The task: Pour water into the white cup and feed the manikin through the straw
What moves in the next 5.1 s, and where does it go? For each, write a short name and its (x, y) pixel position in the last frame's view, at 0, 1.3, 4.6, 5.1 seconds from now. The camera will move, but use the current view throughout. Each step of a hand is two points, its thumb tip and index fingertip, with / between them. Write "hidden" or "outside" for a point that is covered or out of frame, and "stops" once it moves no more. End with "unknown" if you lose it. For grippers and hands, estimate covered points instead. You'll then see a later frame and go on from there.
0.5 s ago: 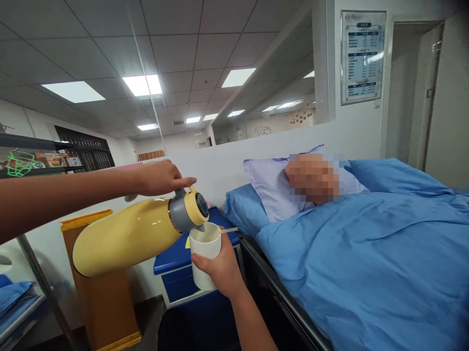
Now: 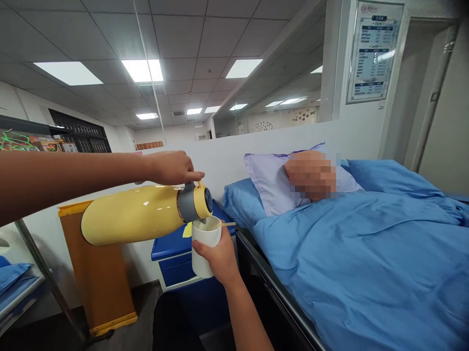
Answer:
yellow thermos jug: (143, 214) (153, 206) (166, 215) (167, 211)
left hand: (203, 177)/(187, 184) (224, 185)/(199, 183) (145, 202)/(151, 208) unknown

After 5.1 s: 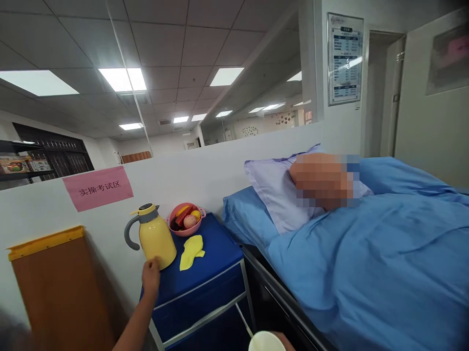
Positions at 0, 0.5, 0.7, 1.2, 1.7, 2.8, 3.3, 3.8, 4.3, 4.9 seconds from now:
white cup with straw: hidden hidden (395, 273) (376, 234) (373, 225) (380, 222) (382, 217) stops
yellow cloth: (192, 252) (201, 240) (224, 243) (273, 231) (302, 210) (324, 202) (324, 204) (324, 208) stops

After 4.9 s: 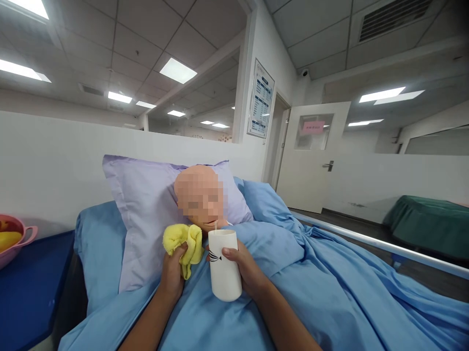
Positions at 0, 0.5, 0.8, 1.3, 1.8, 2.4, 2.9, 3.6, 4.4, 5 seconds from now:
white cup with straw: (224, 264) (225, 265) (223, 267) (226, 270) (243, 260) (240, 261) (241, 259) (245, 254) (242, 261) (240, 259)
yellow cloth: (184, 244) (185, 243) (183, 242) (184, 214) (213, 222) (211, 230) (209, 233) (216, 223) (220, 236) (209, 242)
left hand: (189, 242)/(188, 234) (189, 241)/(189, 235) (186, 238)/(185, 232) (187, 223)/(183, 208) (221, 236)/(234, 222) (215, 243)/(230, 231) (219, 246)/(226, 236) (228, 235)/(233, 225) (225, 245)/(235, 235) (219, 250)/(224, 238)
right hand: (221, 249)/(214, 242) (220, 251)/(213, 244) (218, 254)/(212, 245) (219, 264)/(217, 246) (243, 250)/(240, 228) (239, 249)/(236, 228) (242, 245)/(240, 232) (250, 240)/(245, 233) (244, 242)/(240, 232) (240, 245)/(239, 235)

